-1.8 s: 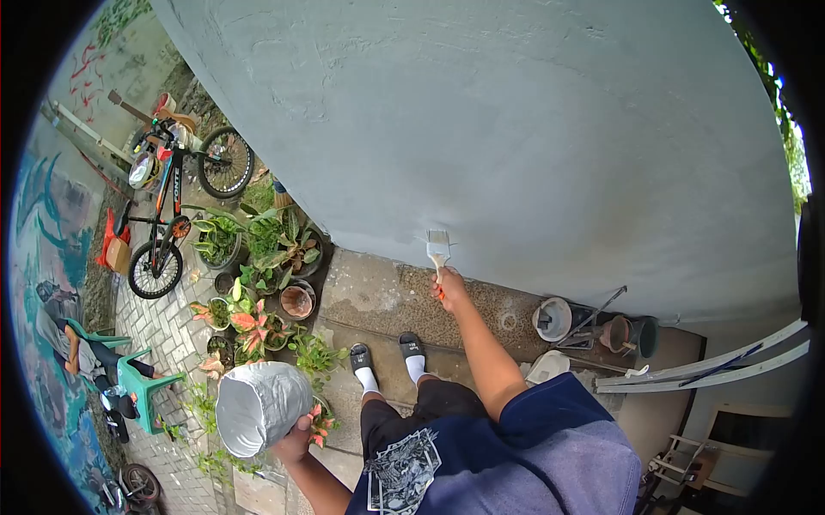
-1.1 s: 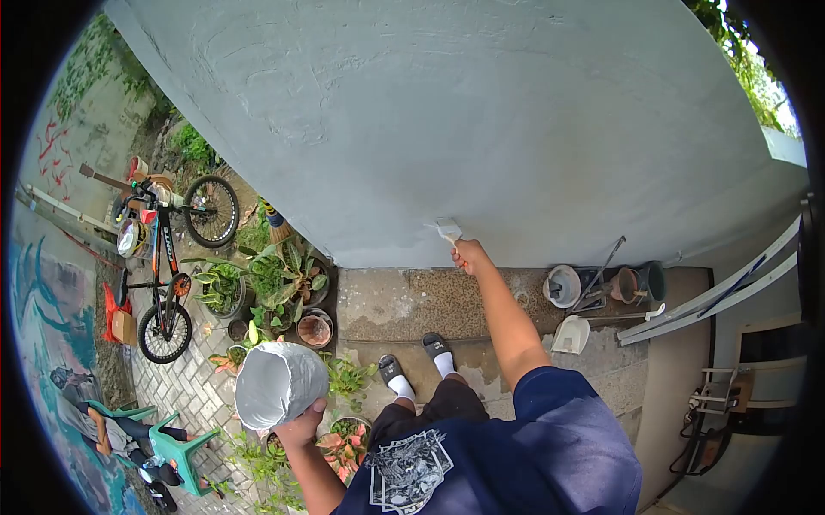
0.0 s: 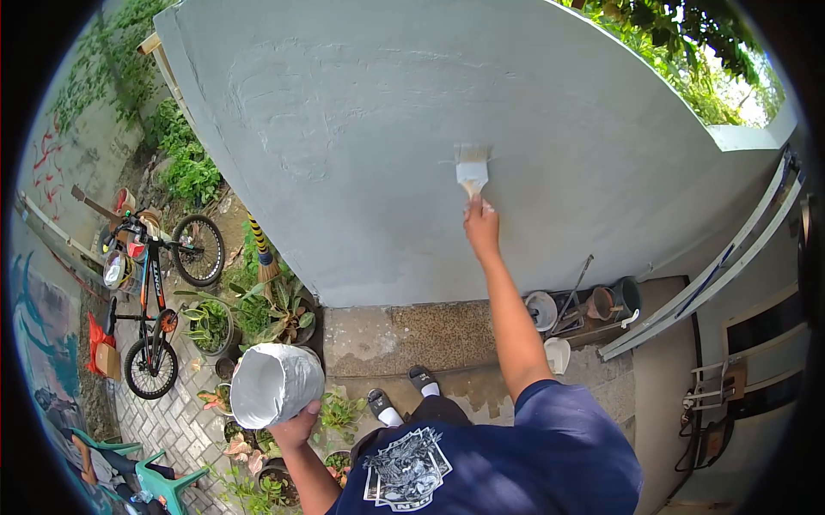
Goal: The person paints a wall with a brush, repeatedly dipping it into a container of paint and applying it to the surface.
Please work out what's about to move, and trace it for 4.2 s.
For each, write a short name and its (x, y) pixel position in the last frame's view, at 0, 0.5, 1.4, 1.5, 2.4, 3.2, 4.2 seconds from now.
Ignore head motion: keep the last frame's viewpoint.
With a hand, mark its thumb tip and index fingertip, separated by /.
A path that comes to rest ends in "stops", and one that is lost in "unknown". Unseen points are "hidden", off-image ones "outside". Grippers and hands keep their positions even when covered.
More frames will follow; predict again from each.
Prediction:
wide paintbrush: (472, 173) (432, 251) (430, 248) (422, 271) (454, 194) (472, 200) (418, 235)
paint container: (276, 385) (280, 392) (263, 377) (262, 387) (247, 351) (253, 350) (255, 364)
left hand: (315, 402)/(273, 371) (322, 403)/(280, 379) (307, 379)/(259, 354) (306, 387)/(259, 364) (284, 365)/(248, 342) (293, 369)/(237, 327) (295, 399)/(238, 344)
right hand: (475, 196)/(466, 204) (436, 256)/(434, 268) (429, 260)/(427, 269) (425, 274)/(424, 284) (453, 210)/(446, 223) (478, 213)/(473, 230) (424, 249)/(421, 265)

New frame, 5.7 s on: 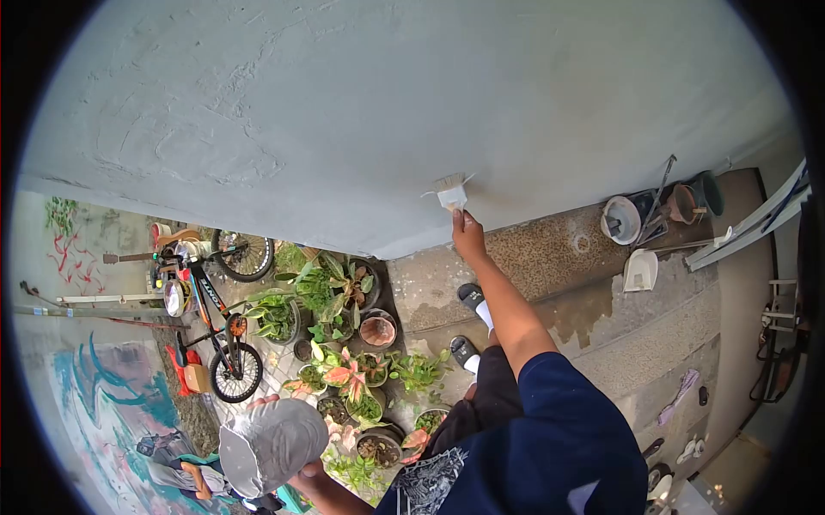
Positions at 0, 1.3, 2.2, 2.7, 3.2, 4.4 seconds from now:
wide paintbrush: (452, 197) (476, 220) (452, 216) (419, 195) (458, 221) (452, 212)
paint container: (272, 445) (272, 437) (261, 424) (267, 442) stops
left hand: (313, 482)/(255, 419) (302, 470)/(254, 414) (281, 447)/(242, 402) (291, 477)/(254, 424) (288, 460)/(255, 410) (285, 465)/(246, 414)
right hand: (454, 205)/(454, 205) (469, 226)/(465, 243) (455, 227)/(456, 239) (425, 217)/(424, 226) (456, 229)/(462, 239) (456, 221)/(456, 228)

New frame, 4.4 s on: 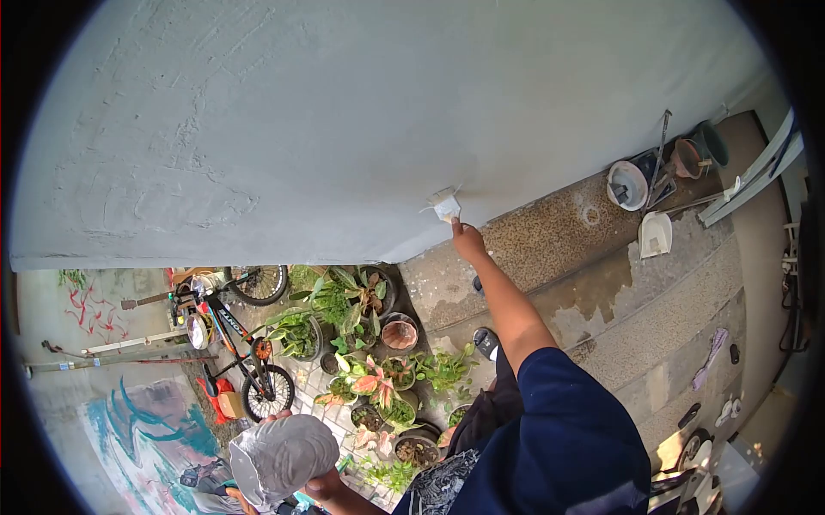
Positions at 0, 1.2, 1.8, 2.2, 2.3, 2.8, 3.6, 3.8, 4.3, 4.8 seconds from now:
wide paintbrush: (447, 209) (455, 226) outside (468, 192) (469, 200) (398, 15) (494, 210) (467, 147) outside (465, 145)
paint container: (284, 460) (280, 456) (273, 478) (275, 464) (277, 470) (264, 493) (261, 506) (269, 514) (267, 502) (258, 486)
left hand: (304, 483)/(267, 438) (301, 478)/(263, 431) (307, 501)/(252, 439) (306, 488)/(256, 436) (306, 490)/(254, 438) outside/(243, 463) outside/(225, 464) outside/(233, 475) outside/(243, 477) (287, 512)/(234, 460)
right hand: (452, 217)/(454, 224) (456, 226)/(456, 244) (461, 55)/(448, 100) (474, 198)/(476, 212) (472, 204)/(475, 224) (450, 45)/(451, 93) (491, 213)/(498, 223) (479, 156)/(481, 187) (459, 13)/(461, 47) (477, 148)/(481, 180)

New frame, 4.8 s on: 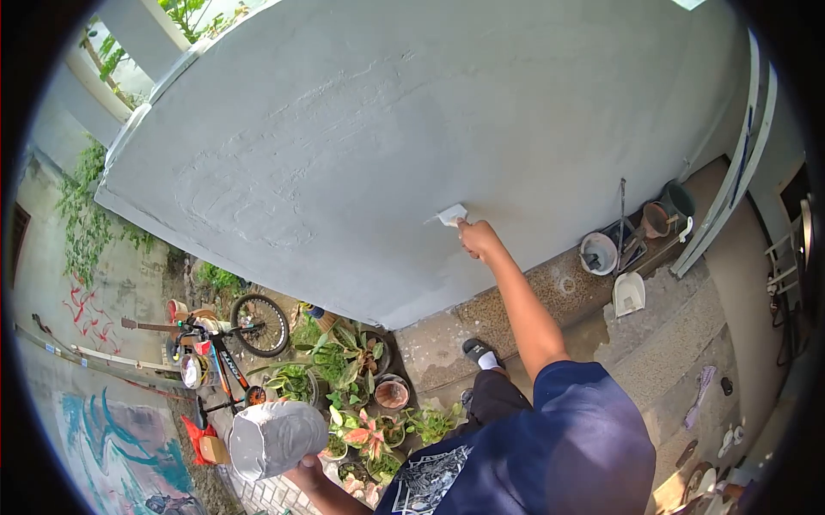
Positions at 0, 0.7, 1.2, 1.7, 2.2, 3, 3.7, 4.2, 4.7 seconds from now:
wide paintbrush: (452, 215) (462, 246) (476, 64) (469, 247) (462, 104) (460, 200) (467, 260) (454, 45) (469, 254)
right hand: (460, 217)/(462, 238) (468, 250)/(467, 266) (479, 111)/(473, 143) (474, 256)/(475, 273) (482, 139)/(480, 167) (467, 205)/(471, 227) (470, 258)/(474, 275) (469, 89)/(457, 113) (468, 249)/(469, 265)

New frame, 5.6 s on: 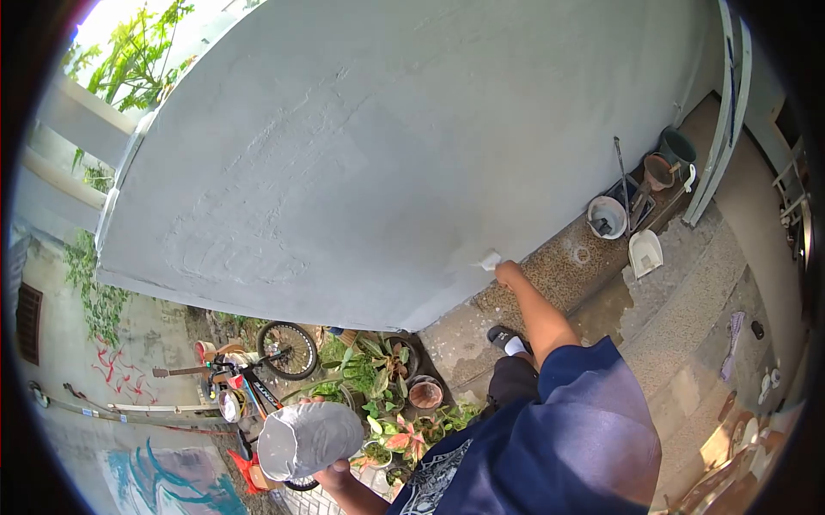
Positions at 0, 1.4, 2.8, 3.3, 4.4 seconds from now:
wide paintbrush: (491, 261) (353, 178) (446, 224) (416, 36) (439, 166)
paint container: (309, 439) (314, 410) (326, 485) (337, 493) (331, 456)
left hand: (343, 466)/(294, 407) (348, 448)/(292, 368) (364, 510)/(309, 453) outside/(324, 460) (369, 473)/(335, 438)
right hand: (484, 259)/(493, 261) (383, 211)/(391, 224) (457, 236)/(464, 248) (443, 92)/(441, 124) (456, 191)/(454, 203)

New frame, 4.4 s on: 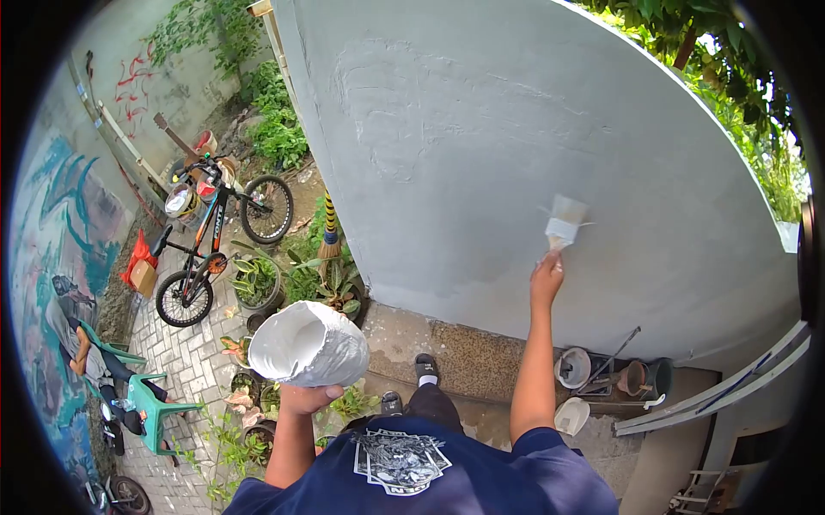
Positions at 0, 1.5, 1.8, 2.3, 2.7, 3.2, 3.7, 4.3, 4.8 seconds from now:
wide paintbrush: (562, 229) (532, 260) (595, 199) (498, 353) (537, 443) (554, 478) outside outside outside
paint container: (307, 345) hidden hidden (452, 331) (487, 478) (499, 514) outside outside outside
right hand: (555, 254)/(542, 259) (539, 267)/(532, 282) (585, 228)/(568, 238) (496, 365)/(486, 380) (521, 459)/(508, 467) (534, 498)/(518, 503) outside outside outside

